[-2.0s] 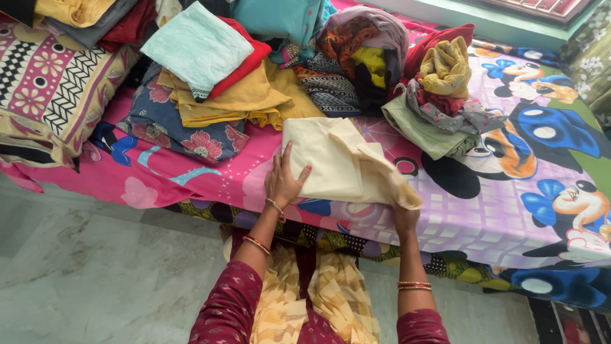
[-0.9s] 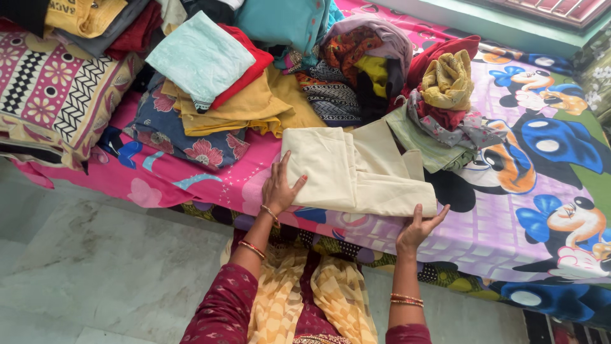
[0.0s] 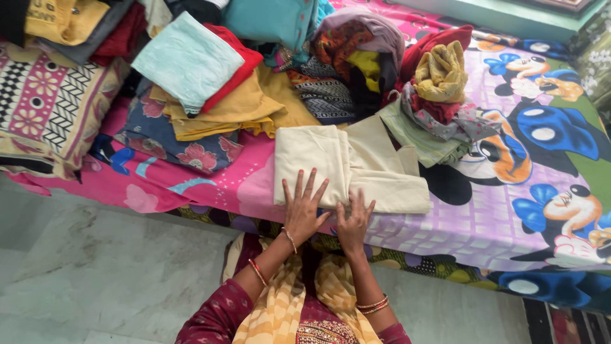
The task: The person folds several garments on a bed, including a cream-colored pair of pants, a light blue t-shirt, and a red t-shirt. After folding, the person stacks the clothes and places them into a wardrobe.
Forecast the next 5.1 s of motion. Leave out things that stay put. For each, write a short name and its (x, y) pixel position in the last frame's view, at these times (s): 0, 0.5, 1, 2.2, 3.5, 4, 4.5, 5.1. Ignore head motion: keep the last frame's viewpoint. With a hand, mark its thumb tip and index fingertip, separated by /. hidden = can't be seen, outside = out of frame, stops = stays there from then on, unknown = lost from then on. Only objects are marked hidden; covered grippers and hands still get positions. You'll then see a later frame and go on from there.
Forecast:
cream pants: (348, 169) (342, 171) (302, 168) (331, 177) (335, 182) stops
left hand: (332, 214)/(328, 178) (290, 181)/(287, 168) (210, 185)/(213, 180) (256, 176)/(256, 172) (233, 178)/(210, 168) stops
right hand: (339, 203)/(349, 190) (303, 208)/(313, 182) (347, 214)/(359, 182) (409, 214)/(404, 208) (318, 182)/(323, 179) (318, 172)/(326, 170) (321, 164)/(330, 149) (310, 179)/(321, 170)

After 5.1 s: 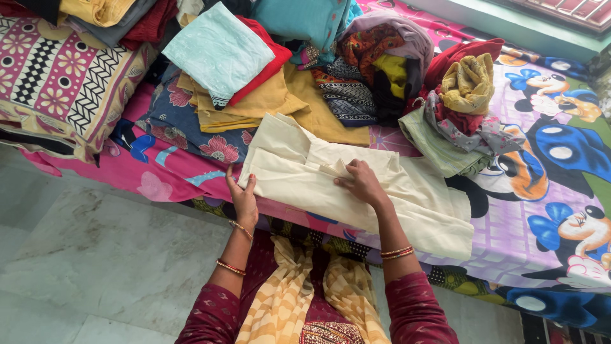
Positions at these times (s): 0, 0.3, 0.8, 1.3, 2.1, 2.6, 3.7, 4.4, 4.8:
left hand: (254, 174)/(233, 163) (250, 173)/(240, 167) (250, 174)/(242, 167) (263, 174)/(248, 162) (261, 154)/(261, 139) (266, 156)/(252, 133) (262, 165)/(246, 152) (258, 184)/(248, 185) (253, 188)/(241, 188)
right hand: (333, 181)/(345, 173) (331, 179)/(337, 178) (334, 157)/(341, 150) (391, 208)/(398, 198) (402, 174)/(408, 172) (396, 177)/(411, 173) (412, 207)/(405, 198) (421, 208)/(416, 194) (428, 227)/(418, 203)

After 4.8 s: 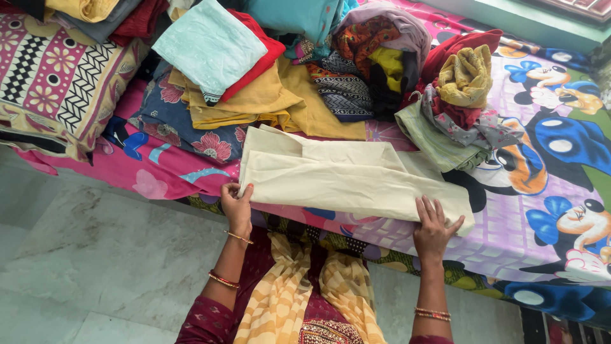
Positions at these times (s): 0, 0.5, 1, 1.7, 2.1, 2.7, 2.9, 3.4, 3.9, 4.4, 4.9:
cream pants: (353, 180) (357, 179) (357, 179) (378, 181) (390, 181) (394, 183) (394, 183) (394, 184) (392, 183) (390, 187) (380, 191)
left hand: (251, 185)/(240, 186) (258, 191)/(249, 186) (265, 186)/(257, 174) (328, 180)/(321, 177) (364, 199)/(361, 184) (386, 215)/(383, 198) (369, 194)/(369, 173) (363, 198)/(365, 177) (340, 180)/(327, 161) (333, 184)/(315, 160) (324, 185)/(308, 160)
right hand: (427, 223)/(417, 199) (330, 213)/(338, 186) (308, 218)/(321, 187) (343, 205)/(353, 178) (387, 195)/(376, 180) (391, 192)/(394, 178) (390, 192)/(398, 177) (364, 192)/(368, 174) (358, 195)/(364, 175) (341, 220)/(356, 181) (338, 216)/(352, 192)

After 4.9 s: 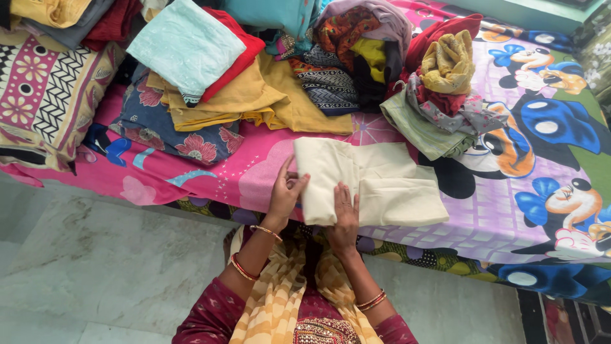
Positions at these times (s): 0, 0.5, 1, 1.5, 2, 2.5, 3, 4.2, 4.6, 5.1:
cream pants: (365, 183) (372, 187) (384, 190) (395, 189) (389, 193) (357, 184) (341, 181) (341, 173) (339, 182) (332, 180)
left hand: (308, 181)/(292, 157) (325, 169)/(326, 135) (328, 179)/(344, 152) (361, 173)/(367, 160) (360, 176)/(359, 166) (325, 175)/(322, 167) (312, 181)/(301, 179) (312, 172)/(309, 153) (313, 172)/(301, 150) (336, 180)/(339, 158)
right hand: (324, 211)/(337, 186) (339, 216)/(349, 194) (361, 227)/(363, 218) (392, 218)/(398, 209) (398, 212)/(409, 211) (369, 196)/(378, 194) (358, 188)/(364, 182) (364, 185)/(371, 169) (362, 188)/(380, 178) (344, 178)/(348, 161)

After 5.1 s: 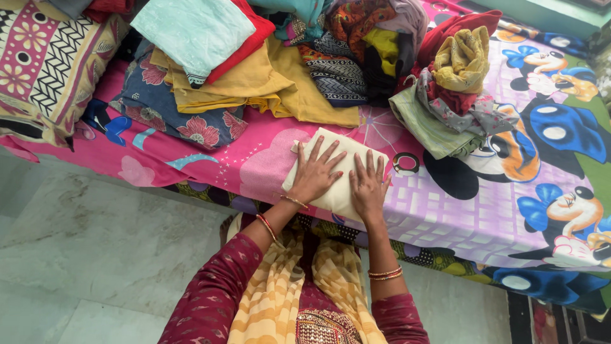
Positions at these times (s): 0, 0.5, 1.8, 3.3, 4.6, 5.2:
cream pants: (338, 174) (335, 175) (379, 183) (460, 203) (454, 200) (454, 200)
light blue t-shirt: (193, 31) (193, 31) (193, 31) (193, 31) (186, 21) (203, 51)
left hand: (342, 174)/(346, 152) (340, 178)/(344, 156) (352, 177)/(343, 149) (379, 184)/(377, 159) (211, 71)/(204, 41) (216, 103)/(222, 82)
right hand: (351, 173)/(355, 156) (347, 178)/(353, 159) (405, 193)/(413, 181) (423, 187)/(426, 176) (314, 157)/(318, 147) (242, 72)/(264, 43)

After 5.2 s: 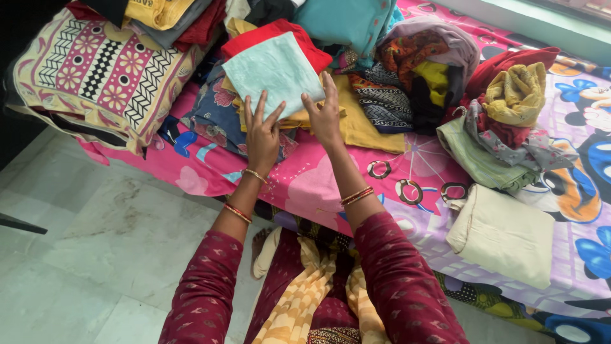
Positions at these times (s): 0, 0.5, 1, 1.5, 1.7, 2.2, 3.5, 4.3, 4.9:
light blue t-shirt: (274, 75) (283, 103) (311, 130) (338, 147) (340, 153) (359, 172) (382, 191) (385, 199) (381, 198)
left hand: (278, 122)/(286, 104) (274, 135)/(243, 111) (297, 149)/(281, 133) (335, 175)/(324, 160) (346, 187)/(340, 174) (363, 215)/(376, 206) (352, 201)/(350, 186) (326, 184)/(320, 177) (322, 175)/(313, 168)
right hand: (304, 95)/(327, 71) (311, 122)/(322, 104) (337, 148)/(341, 132) (363, 161)/(367, 150) (379, 161)/(376, 155) (394, 182)/(393, 174) (386, 217)/(397, 195) (461, 211)/(456, 206) (396, 226)/(411, 206)

